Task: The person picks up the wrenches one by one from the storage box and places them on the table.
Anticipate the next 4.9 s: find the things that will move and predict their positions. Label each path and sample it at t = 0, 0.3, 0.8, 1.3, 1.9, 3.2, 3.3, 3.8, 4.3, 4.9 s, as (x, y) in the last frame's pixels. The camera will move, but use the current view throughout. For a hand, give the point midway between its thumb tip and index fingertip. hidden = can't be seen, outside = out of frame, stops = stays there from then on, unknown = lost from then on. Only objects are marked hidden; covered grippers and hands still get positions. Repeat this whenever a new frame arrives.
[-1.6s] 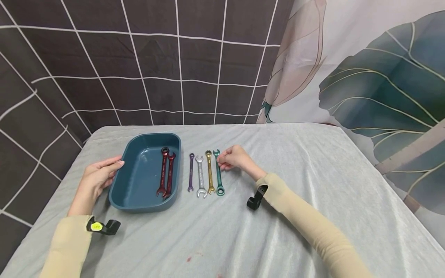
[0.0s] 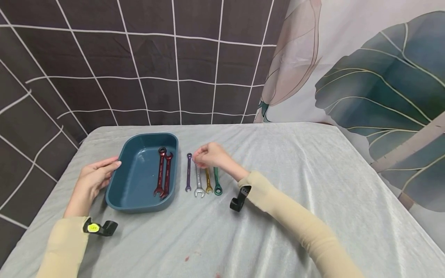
right hand: (195, 160) (190, 159) (180, 160) (172, 160) (163, 162) (155, 166) (155, 165) (159, 168) stops

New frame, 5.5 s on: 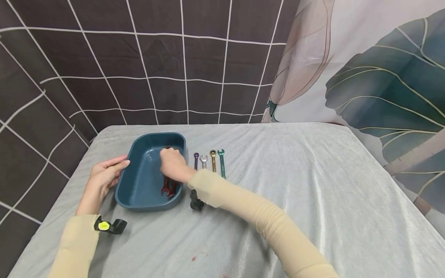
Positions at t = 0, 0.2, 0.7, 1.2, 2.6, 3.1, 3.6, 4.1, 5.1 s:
red ratcheting combination wrench: (166, 177) (166, 177) (165, 174) (164, 173) (161, 175) (160, 176) (158, 174) (155, 169) (149, 160)
right hand: (166, 164) (165, 165) (164, 166) (162, 167) (160, 173) (161, 173) (157, 172) (154, 166) (147, 156)

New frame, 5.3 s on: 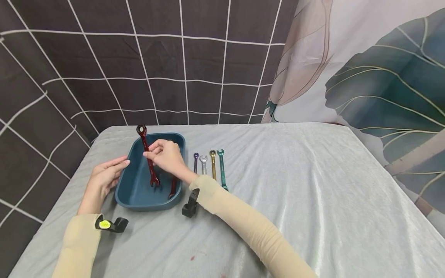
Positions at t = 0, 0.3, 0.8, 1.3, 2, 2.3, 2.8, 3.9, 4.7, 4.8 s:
red ratcheting combination wrench: (149, 157) (155, 153) (157, 157) (164, 156) (174, 151) (178, 152) (186, 152) (208, 156) (220, 157) (221, 157)
right hand: (148, 153) (155, 150) (156, 153) (163, 154) (175, 148) (178, 149) (187, 150) (209, 152) (222, 153) (223, 153)

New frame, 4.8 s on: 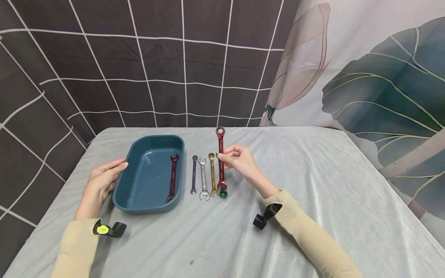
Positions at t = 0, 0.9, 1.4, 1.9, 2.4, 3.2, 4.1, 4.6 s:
red ratcheting combination wrench: (221, 160) (231, 159) (231, 161) (231, 164) (230, 166) (229, 170) stops
right hand: (223, 156) (232, 156) (232, 157) (232, 159) (231, 163) (232, 168) (232, 170) (232, 171)

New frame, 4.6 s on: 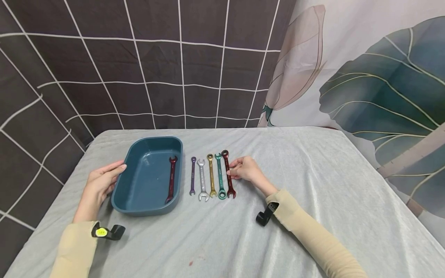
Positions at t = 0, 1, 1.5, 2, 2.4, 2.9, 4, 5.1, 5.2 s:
right hand: (231, 172) (231, 172) (231, 172) (231, 173) (226, 172) (217, 170) (194, 162) (169, 162) (167, 163)

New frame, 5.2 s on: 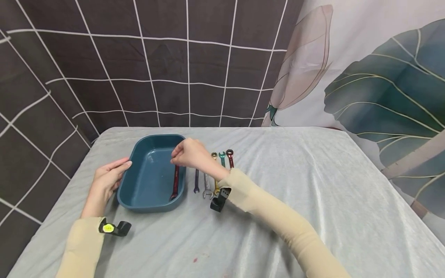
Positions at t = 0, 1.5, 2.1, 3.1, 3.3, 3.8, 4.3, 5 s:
dark red open-end wrench: (177, 177) (177, 177) (177, 177) (177, 177) (177, 177) (172, 185) (170, 185) (166, 179)
right hand: (173, 161) (167, 172) (170, 173) (171, 172) (170, 172) (169, 172) (169, 169) (162, 175)

